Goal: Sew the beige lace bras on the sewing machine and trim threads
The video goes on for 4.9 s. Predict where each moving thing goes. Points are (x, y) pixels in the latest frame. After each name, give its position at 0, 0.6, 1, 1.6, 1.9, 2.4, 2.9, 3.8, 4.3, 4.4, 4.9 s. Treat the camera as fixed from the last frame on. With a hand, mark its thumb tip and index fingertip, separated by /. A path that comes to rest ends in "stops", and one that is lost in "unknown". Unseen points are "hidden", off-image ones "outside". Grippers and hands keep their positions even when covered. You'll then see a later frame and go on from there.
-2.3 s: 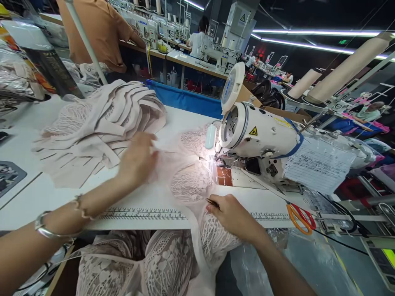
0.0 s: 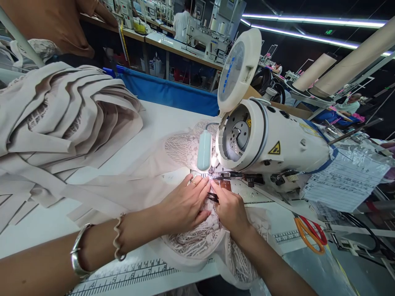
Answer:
black thread snips: (213, 197) (213, 197) (213, 198) (220, 192) (212, 195) (212, 196) (213, 198) (244, 188) (224, 192) (222, 193) (216, 195)
left hand: (211, 210)/(211, 185) (210, 207)/(208, 189) (211, 209)/(209, 188) (211, 212)/(204, 198) (210, 211)/(203, 200) (210, 211)/(203, 201) (211, 210)/(210, 187) (211, 210)/(208, 191) (212, 210)/(205, 198) (212, 210)/(207, 196) (210, 211)/(211, 192)
right hand: (220, 193)/(210, 181) (221, 194)/(210, 181) (220, 194)/(209, 182) (219, 188)/(218, 192) (217, 189)/(211, 189) (218, 190)/(211, 183) (220, 194)/(210, 182) (242, 180)/(243, 178) (216, 189)/(222, 195) (217, 187)/(222, 194) (219, 189)/(213, 189)

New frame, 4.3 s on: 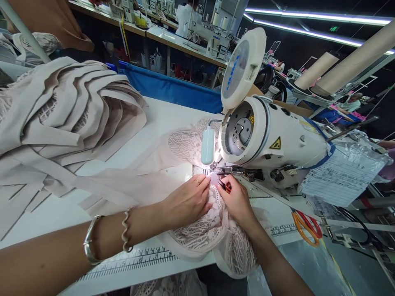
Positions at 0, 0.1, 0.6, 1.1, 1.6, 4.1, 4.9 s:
beige lace bra: (221, 220) (221, 220) (220, 222) (219, 222) (219, 221) (212, 206) (213, 199)
black thread snips: (225, 187) (223, 187) (218, 190) (215, 191) (214, 191) (229, 201) (224, 195)
left hand: (213, 203)/(207, 192) (214, 203)/(209, 190) (212, 204)/(212, 186) (212, 204)/(212, 186) (212, 203)/(212, 185) (208, 198)/(212, 198) (213, 202)/(209, 198)
right hand: (218, 183)/(223, 189) (219, 182)/(223, 188) (220, 183)/(215, 184) (219, 186)/(211, 177) (221, 188)/(212, 176) (228, 196)/(220, 187) (229, 194)/(213, 178)

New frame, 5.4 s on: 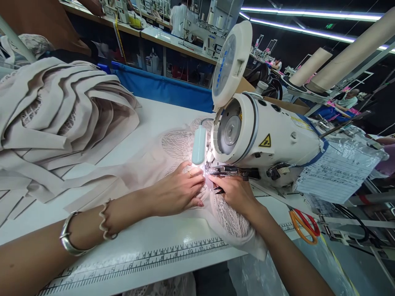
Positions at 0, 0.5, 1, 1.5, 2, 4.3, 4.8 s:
beige lace bra: (207, 194) (208, 191) (208, 192) (210, 190) (208, 189) (209, 180) (209, 180)
beige lace bra: (184, 140) (184, 140) (184, 140) (184, 140) (184, 140) hidden outside
black thread snips: (219, 190) (221, 189) (224, 195) (227, 195) (226, 198) (192, 195) outside
left hand: (207, 202)/(197, 194) (207, 202)/(202, 188) (208, 199)/(201, 191) (208, 198)/(203, 187) (207, 198)/(202, 188) unknown
right hand: (222, 186)/(208, 176) (224, 182)/(211, 177) (233, 192)/(210, 182) (234, 191)/(217, 181) (231, 187)/(212, 185) (167, 188)/(155, 210) outside

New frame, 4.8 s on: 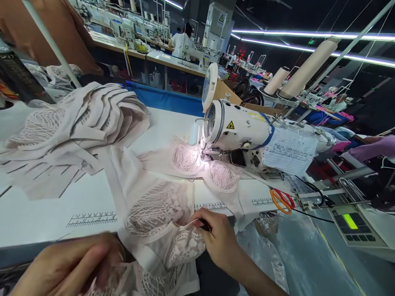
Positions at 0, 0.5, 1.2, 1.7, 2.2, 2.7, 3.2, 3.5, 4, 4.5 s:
beige lace bra: (168, 229) outside outside outside outside outside outside (211, 292) outside (198, 295)
black thread snips: (204, 225) (233, 293) hidden hidden outside (265, 267) (238, 268) (235, 282) (238, 284) (238, 284)
right hand: (193, 226)/(188, 232) outside (215, 246)/(222, 256) (217, 250)/(224, 258) outside (242, 281)/(233, 280) (215, 266)/(205, 270) (214, 272)/(203, 272) (220, 283)/(226, 293) (221, 291)/(226, 286)

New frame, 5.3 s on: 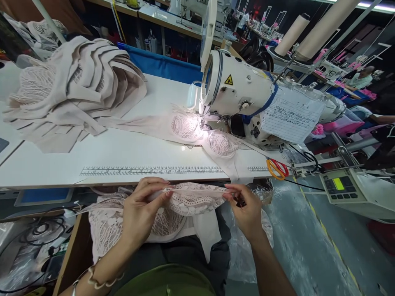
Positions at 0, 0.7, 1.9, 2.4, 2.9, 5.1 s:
beige lace bra: (196, 206) (206, 233) (210, 217) (209, 216) (218, 220) (213, 214)
black thread snips: (239, 199) (223, 211) hidden hidden hidden (227, 194)
left hand: (170, 189)/(170, 190) (208, 219)/(209, 214) (212, 206)/(199, 217) (215, 203)/(200, 213) (232, 196)/(224, 206) (226, 196)/(225, 203)
right hand: (225, 191)/(225, 190) (212, 212)/(215, 217) (227, 192)/(231, 195) (229, 192)/(238, 195) (232, 189)/(234, 192) (224, 191)/(228, 196)

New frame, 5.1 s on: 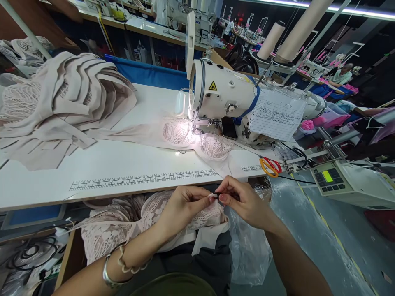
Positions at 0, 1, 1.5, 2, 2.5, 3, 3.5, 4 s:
beige lace bra: (207, 218) (206, 217) (210, 209) (206, 207) (202, 201) (210, 203) (216, 225) (217, 224)
black thread snips: (220, 196) (225, 183) (252, 192) (269, 192) (249, 191) (269, 192) (235, 207) (234, 205)
left hand: (218, 199)/(218, 206) (215, 195)/(206, 196) (199, 203)/(199, 204) (178, 201)/(176, 201) (173, 198)/(172, 198) (176, 198)/(173, 198) (217, 208)/(216, 218) (222, 207)/(222, 213)
right hand: (216, 194)/(220, 198) (219, 183)/(220, 193) (233, 187)/(234, 193) (255, 190)/(255, 194) (233, 190)/(235, 192) (246, 193)/(248, 193) (218, 207)/(221, 213) (219, 205)/(218, 211)

